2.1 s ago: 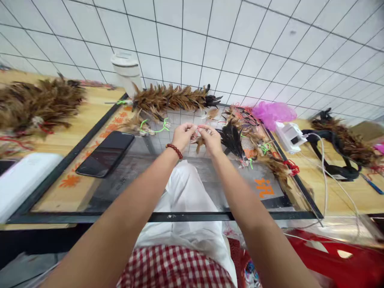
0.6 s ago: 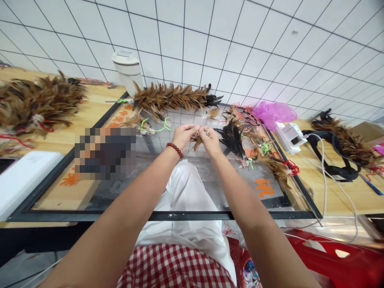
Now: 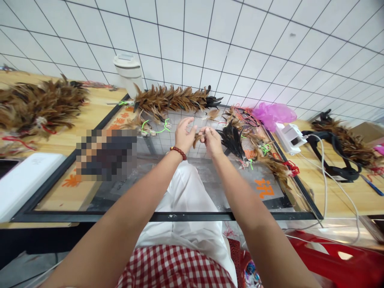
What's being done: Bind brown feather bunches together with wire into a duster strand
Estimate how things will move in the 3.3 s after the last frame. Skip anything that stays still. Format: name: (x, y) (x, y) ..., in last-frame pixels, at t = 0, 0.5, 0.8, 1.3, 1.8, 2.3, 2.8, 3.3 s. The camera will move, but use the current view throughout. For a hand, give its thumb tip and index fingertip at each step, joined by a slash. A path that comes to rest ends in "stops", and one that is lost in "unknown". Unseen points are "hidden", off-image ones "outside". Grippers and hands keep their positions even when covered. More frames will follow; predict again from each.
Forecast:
left hand: (197, 127)/(195, 121) (206, 134)/(209, 131) (203, 133)/(205, 136) (202, 131)/(203, 136) (204, 130)/(203, 136) (205, 131)/(203, 138) (205, 128)/(206, 133) (203, 133)/(203, 138)

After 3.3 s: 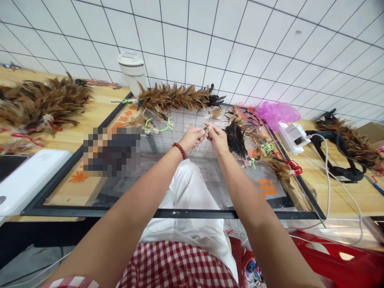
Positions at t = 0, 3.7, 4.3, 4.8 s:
coiled red cord: (295, 168) (295, 168) (279, 158) (263, 149)
right hand: (209, 127)/(205, 125) (326, 133)/(327, 131) (279, 155)/(278, 155) (228, 139)/(226, 140)

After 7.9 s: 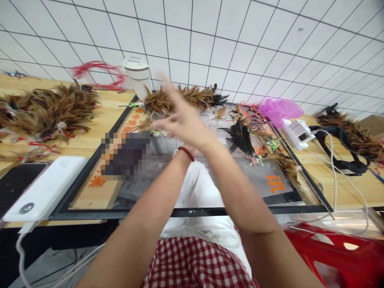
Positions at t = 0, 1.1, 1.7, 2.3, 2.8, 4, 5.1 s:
coiled red cord: (99, 74) (50, 108) stops
black feather bundle: (241, 137) (241, 137) (241, 137) (241, 137) (271, 126) (268, 135) (268, 135)
left hand: (209, 128)/(207, 131) (201, 125)/(203, 129) stops
right hand: (193, 112)/(193, 96) (223, 128)/(220, 128) (251, 112)/(250, 113) (247, 138)/(255, 140) (263, 135)/(262, 129) (245, 131)/(246, 134) unknown

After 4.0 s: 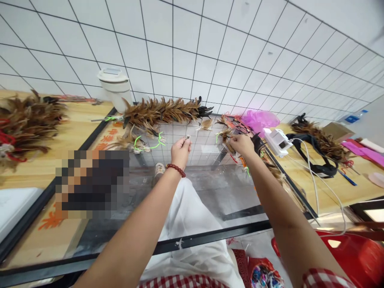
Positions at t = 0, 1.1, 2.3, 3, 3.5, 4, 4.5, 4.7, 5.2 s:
small brown feather bunch: (187, 141) (187, 141) (174, 140) (207, 152) (195, 150) (192, 152) (194, 150) (197, 150) (197, 149)
short thin red wire: hidden hidden hidden (183, 139) (203, 149) (202, 154) (203, 147) (202, 147) (200, 149)
left hand: (190, 140)/(192, 144) (190, 139)/(192, 144) (176, 137)/(180, 142) (206, 152)/(208, 157) (200, 143)/(200, 148) (195, 141)/(196, 146) (198, 141)/(199, 146) (201, 143)/(202, 146) (202, 144)/(201, 149)

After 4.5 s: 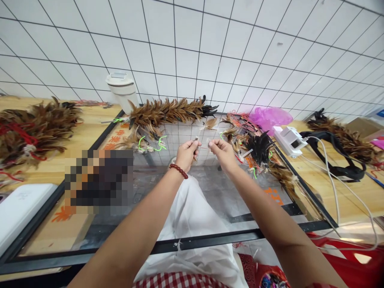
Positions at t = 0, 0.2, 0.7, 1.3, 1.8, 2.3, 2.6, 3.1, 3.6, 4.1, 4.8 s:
small brown feather bunch: (196, 149) (199, 149) (199, 149) (207, 153) (184, 142) (191, 144) (191, 145) (193, 150) (190, 149) (195, 145) (198, 149)
short thin red wire: (205, 146) (204, 146) (202, 149) (209, 149) (196, 149) (197, 144) (196, 144) (197, 146) (196, 145) (201, 143) (201, 145)
left hand: (200, 140)/(201, 145) (203, 142)/(204, 146) (204, 143)/(203, 149) (212, 150)/(210, 157) (185, 139)/(188, 143) (193, 141)/(195, 145) (194, 142)/(198, 145) (197, 141)/(197, 144) (193, 139)/(193, 142) (197, 142)/(199, 144) (198, 144)/(202, 147)
right hand: (209, 144)/(209, 147) (207, 144)/(207, 147) (202, 147)/(209, 145) (208, 147)/(209, 150) (204, 147)/(203, 143) (199, 144)/(197, 145) (198, 145)/(197, 145) (200, 145)/(201, 147) (198, 146)/(198, 146) (205, 142)/(204, 143) (203, 145)/(200, 147)

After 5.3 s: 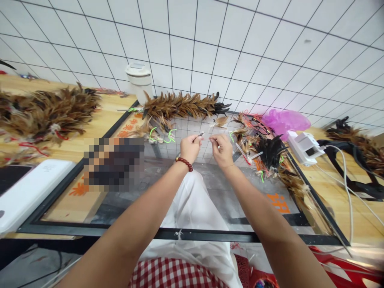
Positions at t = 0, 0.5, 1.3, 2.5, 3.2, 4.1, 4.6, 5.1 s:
small brown feather bunch: (199, 138) (210, 149) (206, 147) (198, 146) (198, 144) (199, 143) (200, 147) (205, 144)
short thin red wire: (206, 139) (211, 146) (209, 145) (205, 142) (199, 145) (204, 141) (207, 141) (208, 143)
left hand: (201, 138)/(204, 141) (209, 151)/(210, 157) (208, 146)/(209, 152) (203, 135)/(203, 136) (202, 133)/(199, 134) (204, 134)/(201, 134) (207, 137)/(205, 138) (208, 140)/(209, 141)
right hand: (212, 140)/(208, 140) (213, 142)/(208, 143) (210, 143)/(209, 145) (208, 138)/(208, 139) (197, 147)/(202, 147) (206, 140)/(207, 143) (211, 139)/(210, 139) (207, 148)/(207, 150)

